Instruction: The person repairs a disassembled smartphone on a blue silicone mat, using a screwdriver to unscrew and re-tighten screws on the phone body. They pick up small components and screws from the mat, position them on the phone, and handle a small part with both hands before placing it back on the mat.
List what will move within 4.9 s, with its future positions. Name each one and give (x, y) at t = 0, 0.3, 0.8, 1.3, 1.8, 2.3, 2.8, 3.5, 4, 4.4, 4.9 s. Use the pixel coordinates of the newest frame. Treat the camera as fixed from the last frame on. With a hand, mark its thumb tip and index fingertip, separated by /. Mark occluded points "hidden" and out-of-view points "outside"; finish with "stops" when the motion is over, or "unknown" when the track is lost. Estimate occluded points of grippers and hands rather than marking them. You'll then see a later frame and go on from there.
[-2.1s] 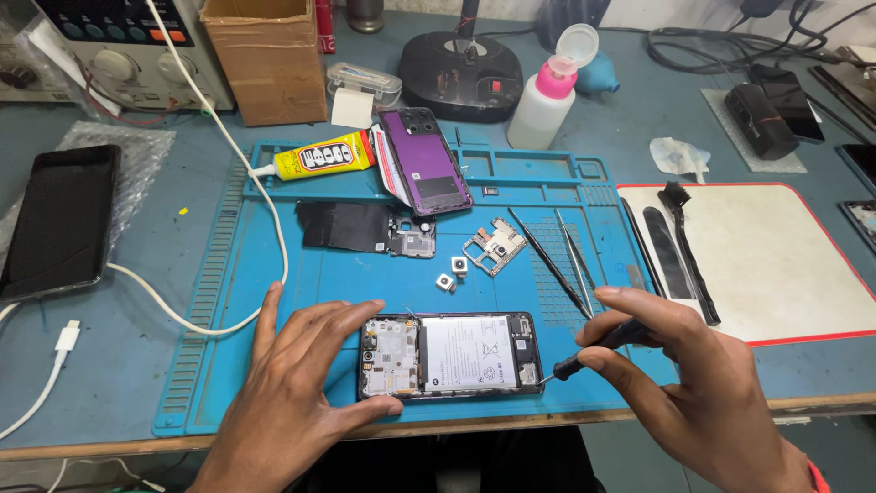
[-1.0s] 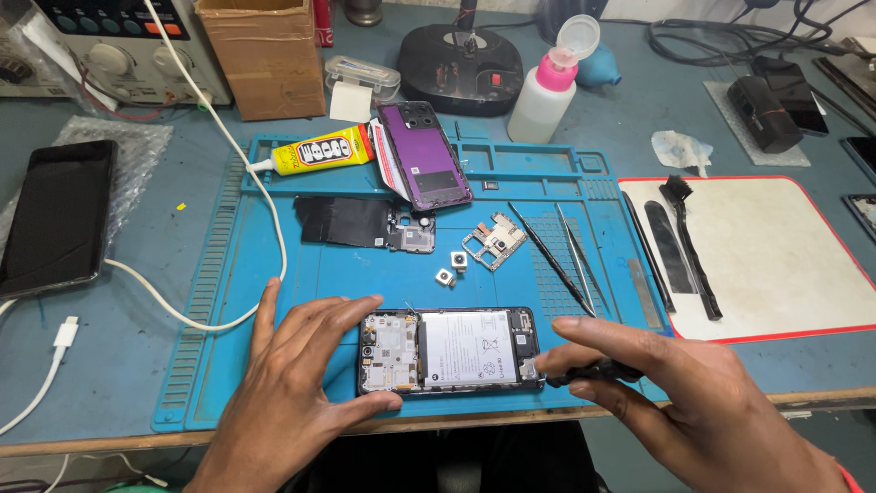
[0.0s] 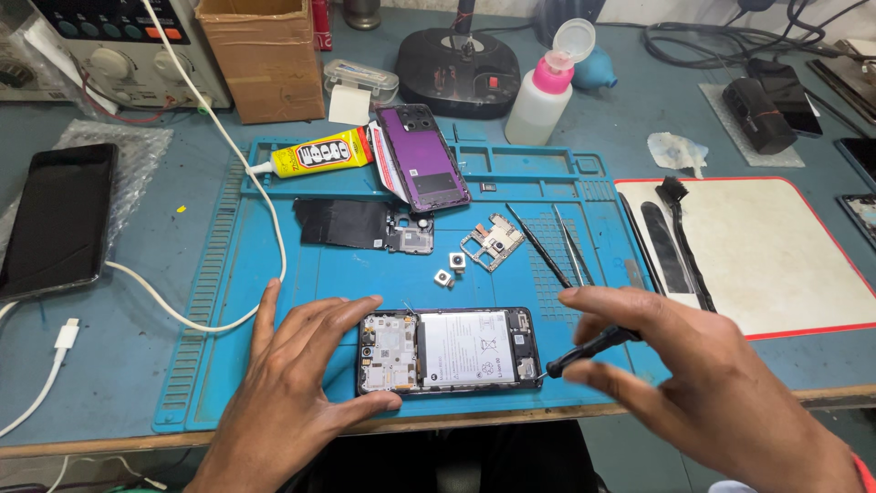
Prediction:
black precision screwdriver: (591, 348) (589, 344) (590, 348) (593, 347) (592, 342) (595, 346) (595, 345) (597, 342) (600, 285) stops
left hand: (401, 408)/(375, 297) (399, 407)/(377, 294) (395, 409)/(376, 299) (397, 408)/(376, 295) (395, 409)/(371, 306) (398, 408)/(375, 304) (397, 408)/(378, 298) (399, 408)/(378, 298) (409, 388)/(375, 304) (495, 379)/(473, 321) (493, 343)/(493, 311)
right hand: (585, 382)/(575, 297) (590, 384)/(578, 299) (594, 368)/(580, 319) (600, 382)/(582, 310) (600, 359)/(579, 297) (603, 371)/(585, 302) (604, 370)/(583, 308) (602, 366)/(592, 305) (608, 275)/(634, 229) (611, 293)/(638, 235) (620, 289)/(653, 236)

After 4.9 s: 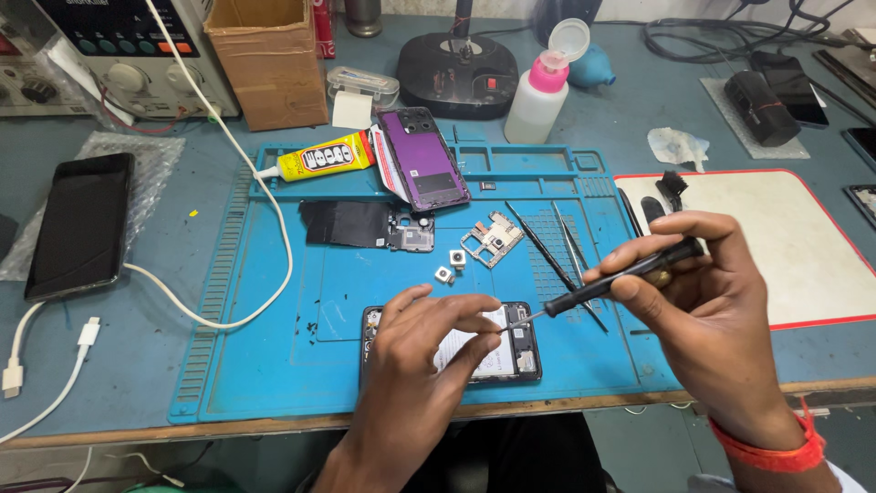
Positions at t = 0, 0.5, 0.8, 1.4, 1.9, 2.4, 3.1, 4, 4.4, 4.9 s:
black precision screwdriver: (602, 286) (586, 282) (582, 282) (560, 274) (563, 279) (559, 280) (565, 279) (565, 272) (572, 265) (607, 256)
left hand: (496, 339)/(495, 307) (485, 346)/(497, 311) (487, 350)/(499, 310) (457, 319)/(474, 291) (458, 315)/(471, 288) (465, 322)/(480, 294) (477, 328)/(492, 292) (502, 328)/(515, 297) (506, 324)/(515, 300) (512, 319)/(499, 322)
right hand: (621, 283)/(653, 230) (581, 286)/(603, 234) (576, 289)/(594, 238) (544, 296)/(540, 215) (545, 309)/(535, 228) (568, 299)/(546, 259) (566, 302)/(552, 265) (562, 294)/(562, 258) (571, 287)/(567, 245) (614, 265)/(622, 235)

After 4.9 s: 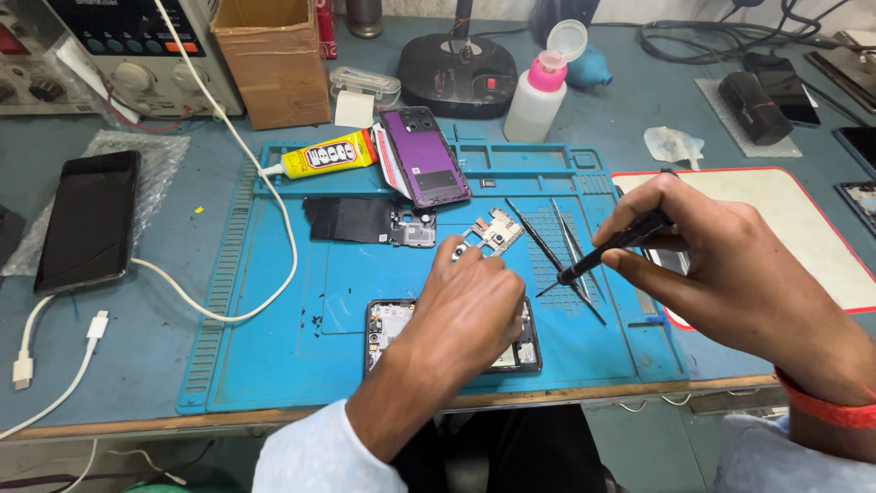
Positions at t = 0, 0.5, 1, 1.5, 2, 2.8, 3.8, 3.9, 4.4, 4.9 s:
black precision screwdriver: (605, 251) (613, 253) (625, 251) (627, 256) (630, 258) (630, 265) (573, 307) stops
left hand: (512, 315)/(499, 318) (507, 309)/(504, 317) (509, 319)/(505, 327) (492, 314)/(498, 317) (493, 314)/(498, 322) (499, 310)/(505, 306) (484, 335)/(488, 316) (484, 332)/(488, 313) (482, 325)/(487, 315) (483, 324)/(486, 316)
right hand: (612, 260)/(620, 230) (626, 257)/(633, 232) (632, 256)/(646, 228) (638, 260)/(653, 234) (644, 261)/(658, 233) (644, 270)/(665, 240) (534, 328)/(522, 306) (533, 327)/(521, 307) (531, 320)/(532, 307) (531, 326)/(532, 308)

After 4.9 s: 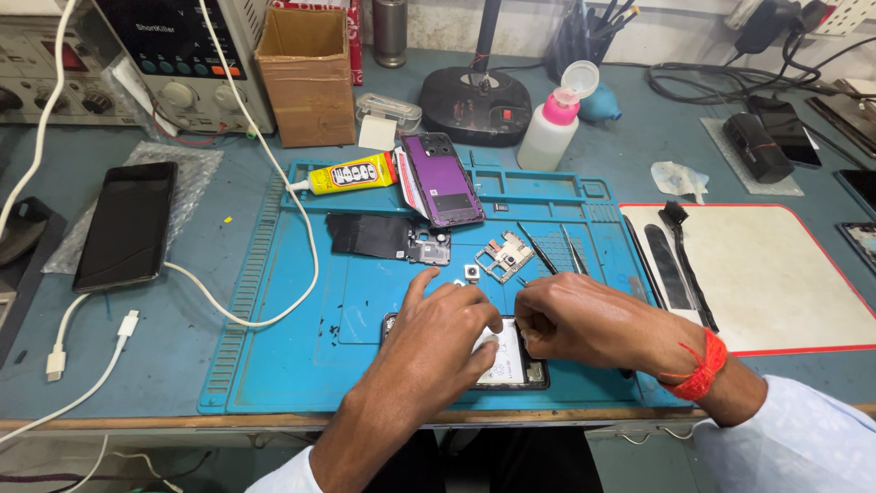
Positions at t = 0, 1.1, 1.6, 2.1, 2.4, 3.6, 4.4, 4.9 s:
black precision screwdriver: (578, 331) (578, 331) (578, 331) (578, 331) (578, 333) (576, 340) (609, 286) (603, 288)
opened smartphone with exposed battery: (465, 352) (466, 355) (464, 355) (463, 355) (463, 355) (458, 347) (452, 366) (457, 374)
left hand: (490, 343)/(492, 336) (495, 351)/(496, 341) (496, 354)/(492, 345) (477, 304)/(469, 300) (490, 299)/(482, 292) (419, 393)/(439, 280) (400, 423)/(409, 304) (404, 430)/(409, 311)
right hand: (536, 348)/(538, 330) (553, 307)/(560, 308) (558, 306)/(561, 304) (539, 294)/(543, 288) (504, 299)/(506, 281) (546, 347)/(538, 302) (603, 298)/(626, 296) (586, 291)/(601, 288)

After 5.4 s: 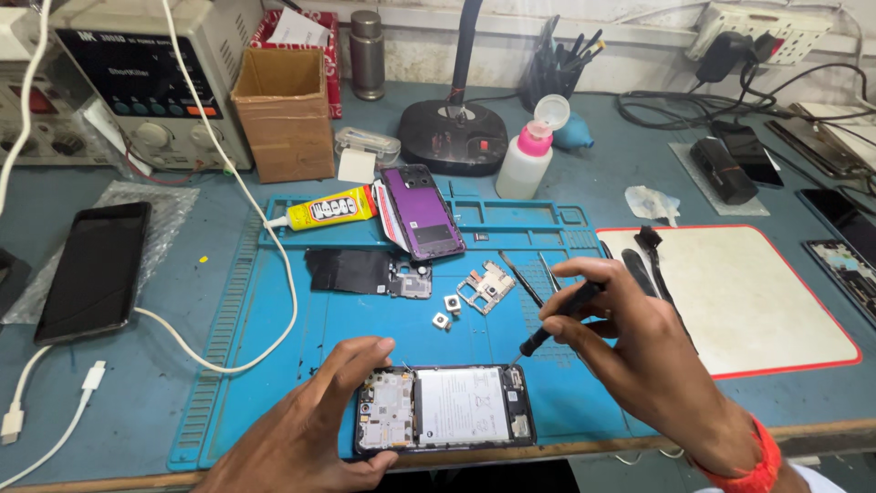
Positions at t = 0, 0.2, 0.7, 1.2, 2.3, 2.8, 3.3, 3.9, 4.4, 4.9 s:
black precision screwdriver: (557, 318) (557, 319) (550, 318) (541, 321) (551, 327) (548, 335) (543, 337) (554, 331) (560, 329) (561, 332)
left hand: (387, 463)/(384, 342) (388, 465)/(386, 343) (391, 466)/(391, 344) (389, 466)/(387, 345) (485, 397)/(482, 354) (499, 373)/(500, 368) (504, 372)/(502, 368) (506, 371)/(502, 366) (504, 368)/(498, 364) (500, 359)/(489, 363)
right hand: (554, 328)/(561, 273) (552, 329)/(556, 273) (544, 330)/(542, 271) (518, 331)/(530, 298) (540, 343)/(535, 333) (558, 353)/(545, 342) (533, 350)/(529, 343) (569, 345)/(577, 336) (575, 345)/(557, 324) (573, 341)/(553, 323)

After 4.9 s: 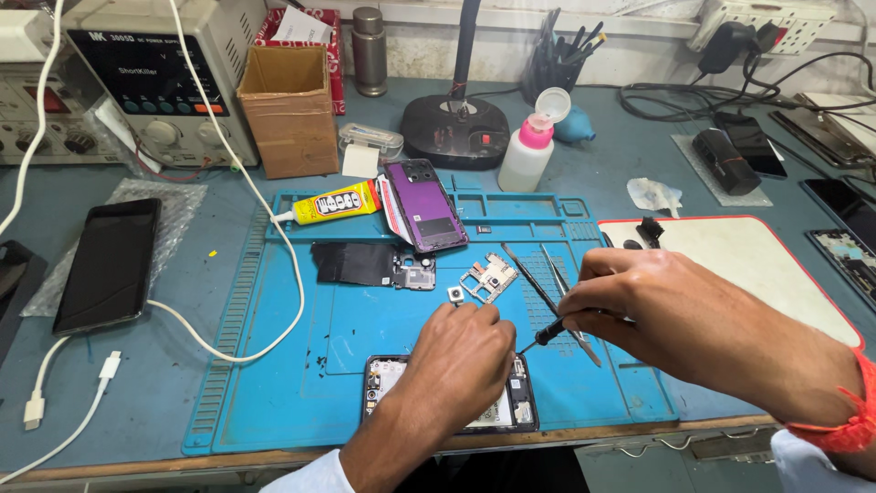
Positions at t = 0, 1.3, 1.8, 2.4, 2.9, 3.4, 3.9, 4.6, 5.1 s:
left hand: (504, 350)/(493, 355) (507, 362)/(505, 357) (510, 364)/(506, 356) (510, 363)/(505, 355) (501, 351)/(499, 346) (474, 338)/(482, 333) (483, 334)/(491, 329) (511, 367)/(517, 354) (506, 359)/(517, 350)
right hand: (575, 331)/(555, 314) (562, 334)/(600, 320) (569, 325)/(587, 325) (554, 339)/(541, 333) (566, 332)/(565, 316) (567, 332)/(561, 319) (563, 339)/(544, 335) (553, 331)/(563, 322) (566, 318)/(606, 324)

